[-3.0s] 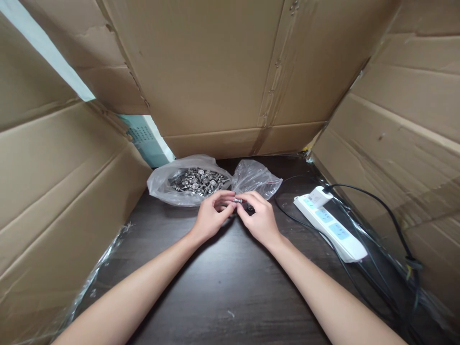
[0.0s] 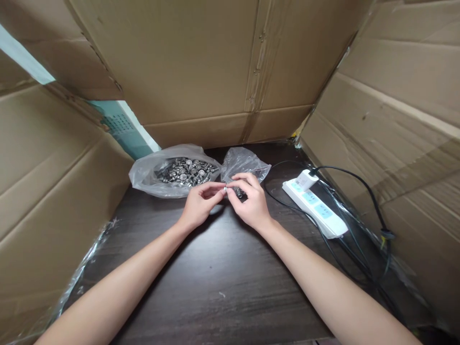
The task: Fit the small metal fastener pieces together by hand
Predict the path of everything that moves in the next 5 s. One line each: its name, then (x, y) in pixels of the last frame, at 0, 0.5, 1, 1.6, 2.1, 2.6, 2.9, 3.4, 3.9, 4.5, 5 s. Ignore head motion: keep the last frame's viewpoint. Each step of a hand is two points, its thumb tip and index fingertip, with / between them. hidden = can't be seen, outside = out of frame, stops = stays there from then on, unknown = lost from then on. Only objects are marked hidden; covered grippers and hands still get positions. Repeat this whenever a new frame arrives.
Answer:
round-headed silver fastener post: (226, 188) (222, 191) (220, 192) (225, 189) (234, 184) (232, 180) (234, 183) (226, 191) (217, 188) (228, 188) (229, 187)
small silver fastener screw: hidden hidden hidden hidden hidden hidden hidden hidden (249, 181) (232, 187) (232, 186)
left hand: (227, 192)/(226, 188) (226, 194)/(221, 191) (223, 195)/(217, 192) (230, 194)/(223, 190) (237, 187)/(230, 183) (235, 184)/(227, 181) (237, 187)/(232, 181) (227, 188)/(235, 181) (218, 187)/(220, 180) (224, 185)/(224, 180) (229, 189)/(233, 183)
right hand: (230, 189)/(225, 188) (236, 197)/(227, 194) (234, 199)/(223, 194) (237, 196)/(228, 175) (250, 190)/(239, 180) (256, 186)/(252, 194) (243, 190)/(236, 176) (249, 191)/(244, 188) (248, 182)/(249, 183) (229, 187)/(236, 186) (228, 187)/(230, 183)

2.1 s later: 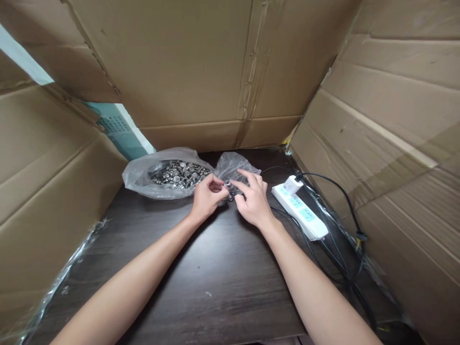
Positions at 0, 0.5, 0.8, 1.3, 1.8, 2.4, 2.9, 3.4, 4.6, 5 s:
round-headed silver fastener post: (226, 187) (224, 183) (226, 186) (218, 194) (209, 190) (220, 191) (221, 190) (215, 195) stops
small silver fastener screw: hidden hidden hidden hidden (241, 184) (224, 189) (223, 189) (218, 194) (219, 192) (220, 191)
left hand: (228, 190)/(222, 186) (227, 187)/(219, 184) (229, 189)/(224, 184) (219, 190)/(227, 184) (211, 189)/(213, 182) (216, 188)/(216, 183) (220, 191)/(225, 186) (220, 199)/(222, 196) (217, 197)/(220, 191) (218, 197)/(223, 189)
right hand: (241, 193)/(231, 183) (247, 190)/(243, 197) (234, 193)/(228, 180) (240, 194)/(236, 191) (239, 186)/(240, 186) (221, 190)/(227, 189) (220, 189)/(222, 186) (217, 192)/(217, 190) stops

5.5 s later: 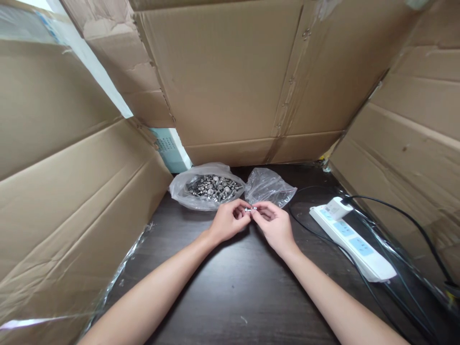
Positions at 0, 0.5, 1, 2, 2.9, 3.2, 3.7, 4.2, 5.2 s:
round-headed silver fastener post: (248, 211) (248, 208) (250, 207) (251, 213) (253, 217) (257, 222) (259, 225) (254, 215) (254, 212)
small silver fastener screw: (253, 209) (252, 206) (253, 207) hidden hidden (262, 222) (264, 226) (260, 215) (258, 212)
left hand: (250, 214)/(252, 210) (249, 210)/(250, 209) (250, 209)/(251, 208) (253, 217)/(255, 215) (254, 218)/(256, 215) (258, 225)/(260, 222) (260, 228)/(262, 226) (254, 218)/(255, 215) (253, 217)/(256, 208)
right hand: (250, 210)/(251, 208) (254, 208)/(249, 205) (253, 209)/(251, 201) (255, 207)/(264, 223) (257, 208)/(268, 231) (261, 205)/(267, 228) (262, 207)/(269, 226) (264, 203)/(265, 226) (261, 211)/(265, 220)

